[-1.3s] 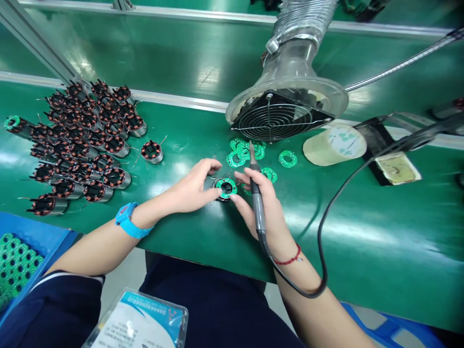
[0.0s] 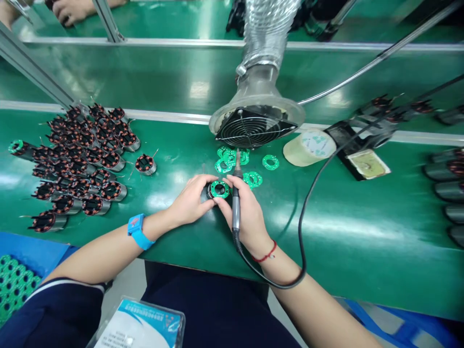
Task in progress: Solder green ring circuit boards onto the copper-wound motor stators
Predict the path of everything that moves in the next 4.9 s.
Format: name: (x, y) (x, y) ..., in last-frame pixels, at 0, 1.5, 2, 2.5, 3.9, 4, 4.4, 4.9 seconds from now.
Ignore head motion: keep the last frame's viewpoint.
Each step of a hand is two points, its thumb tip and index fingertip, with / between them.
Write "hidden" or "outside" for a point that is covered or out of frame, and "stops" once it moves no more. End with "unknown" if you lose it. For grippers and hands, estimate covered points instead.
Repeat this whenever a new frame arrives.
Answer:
soldering iron: (236, 198) (340, 194) (247, 192) (252, 203) (320, 235) (323, 235) (320, 233) (312, 239)
copper-wound motor stator: (218, 190) (186, 96) stops
copper-wound motor stator: (146, 164) (145, 167) (188, 192) (214, 196) (230, 193) stops
left hand: (216, 200)/(219, 181) (151, 171)/(148, 165) (168, 193)/(170, 176) (204, 198)/(209, 184) (226, 200)/(238, 183) stops
right hand: (215, 200)/(223, 178) (322, 177)/(320, 161) (238, 196)/(236, 181) (241, 202)/(234, 190) (280, 215)/(271, 210) (281, 214)/(272, 210) (279, 213)/(271, 209) (278, 215)/(279, 204)

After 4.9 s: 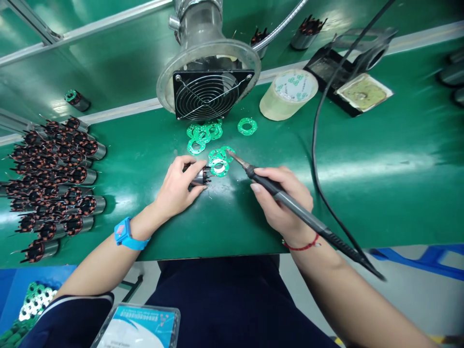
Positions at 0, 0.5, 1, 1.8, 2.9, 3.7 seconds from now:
soldering iron: (290, 203) (247, 187) (226, 190) (229, 181) (233, 183) (234, 185)
copper-wound motor stator: (201, 177) (188, 176) (193, 190) (197, 186) (201, 186) (201, 182)
green ring circuit board: (220, 167) (220, 167) (220, 170) (219, 174) (208, 183) (205, 178)
left hand: (204, 183)/(207, 164) (201, 184)/(196, 163) (200, 199)/(206, 178) (189, 189)/(203, 168) (206, 192)/(215, 177) (209, 187)/(208, 168)
right hand: (253, 185)/(251, 174) (226, 187)/(231, 171) (202, 193)/(208, 169) (209, 189)/(211, 161) (215, 185)/(217, 164) (217, 185)/(217, 165)

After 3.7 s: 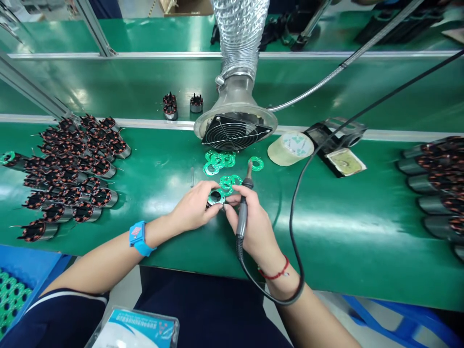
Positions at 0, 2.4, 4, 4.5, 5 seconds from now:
soldering iron: (244, 208) (287, 181) (291, 191) (223, 203) (222, 211)
copper-wound motor stator: (170, 106) hidden (127, 159) (130, 156) (130, 156)
copper-wound motor stator: (196, 104) (201, 97) (133, 139) (138, 136) (138, 136)
left hand: (219, 205)/(222, 188) (201, 111)/(197, 105) (126, 151)/(132, 139) (202, 209)/(200, 212) (207, 195)/(203, 197)
right hand: (228, 205)/(231, 188) (272, 175)/(276, 159) (271, 180)/(276, 165) (217, 205)/(205, 187) (210, 210)/(203, 190)

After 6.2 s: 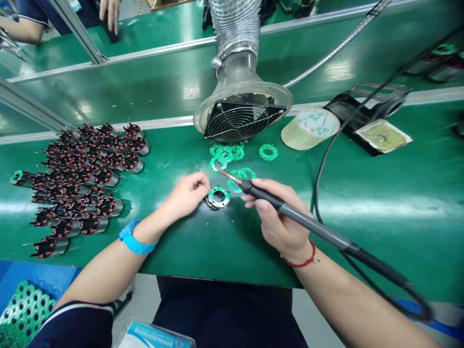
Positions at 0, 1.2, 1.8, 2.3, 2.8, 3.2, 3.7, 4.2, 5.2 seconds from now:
soldering iron: (294, 214) (242, 217) (308, 224) (284, 216) (247, 202) (243, 208) (245, 208) (234, 202) (291, 218)
left hand: (207, 189)/(206, 192) (216, 194)/(215, 198) (209, 192)/(209, 194) (209, 192)/(209, 195) (212, 207)/(212, 204) (216, 197)/(213, 199) (209, 187)/(208, 191) (206, 187)/(205, 193) (207, 190)/(204, 195)
right hand: (253, 201)/(251, 181) (225, 207)/(215, 190) (257, 209)/(246, 201) (250, 199)/(247, 174) (226, 204)/(226, 176) (220, 211)/(218, 184) (220, 204)/(223, 180) (215, 205)/(213, 181) (255, 210)/(241, 202)

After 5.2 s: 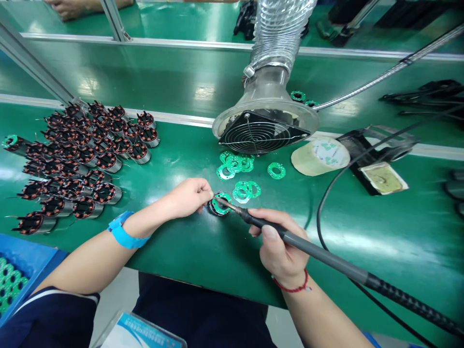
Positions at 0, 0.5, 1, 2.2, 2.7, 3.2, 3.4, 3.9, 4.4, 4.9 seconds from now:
soldering iron: (297, 242) (247, 214) (245, 219) (330, 193) (356, 196) (366, 210) (356, 222) (273, 203) (250, 204) (252, 211)
copper-wound motor stator: (220, 205) (220, 206) (221, 206) (195, 117) (205, 76) (169, 71) stops
copper-wound motor stator: (139, 152) (139, 152) (139, 152) (139, 152) (136, 156) (132, 159) (127, 164) (209, 196) (209, 196) (217, 197)
green ring circuit board: (222, 203) (221, 203) (223, 203) (188, 127) (197, 83) (172, 84) stops
green ring circuit board: hidden hidden hidden hidden hidden hidden hidden (242, 195) (231, 202) (229, 199)
left hand: (212, 194)/(208, 199) (210, 194)/(209, 198) (225, 214)/(229, 197) (196, 145)/(188, 128) (194, 104)/(185, 84) (145, 160)/(138, 147) (141, 167)/(135, 161) (185, 190)/(192, 181) (197, 203)/(190, 165) (217, 209)/(225, 186)
right hand: (261, 226)/(248, 215) (223, 212)/(231, 189) (225, 213)/(231, 193) (317, 174)/(314, 164) (343, 175)/(342, 160) (350, 191)/(353, 165) (336, 197)/(328, 179) (252, 205)/(257, 187) (226, 207)/(240, 189) (240, 204)/(240, 188)

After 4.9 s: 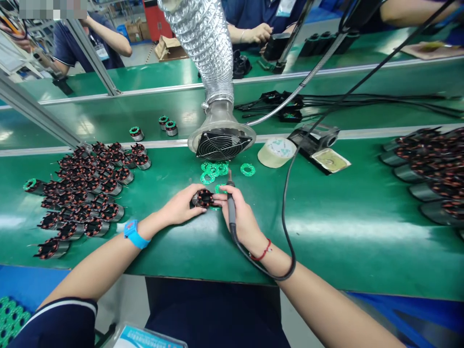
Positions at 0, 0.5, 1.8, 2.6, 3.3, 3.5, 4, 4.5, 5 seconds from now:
soldering iron: (231, 205) (280, 223) (269, 222) (269, 222) (268, 211) (271, 213) (272, 216) (271, 218) (266, 222)
right hand: (221, 201)/(218, 189) (253, 210)/(251, 208) (246, 212)/(243, 211) (244, 212)/(241, 209) (241, 201)/(238, 203) (244, 204)/(240, 207) (244, 206)/(241, 207) (243, 207)/(240, 208) (240, 210)/(241, 200)

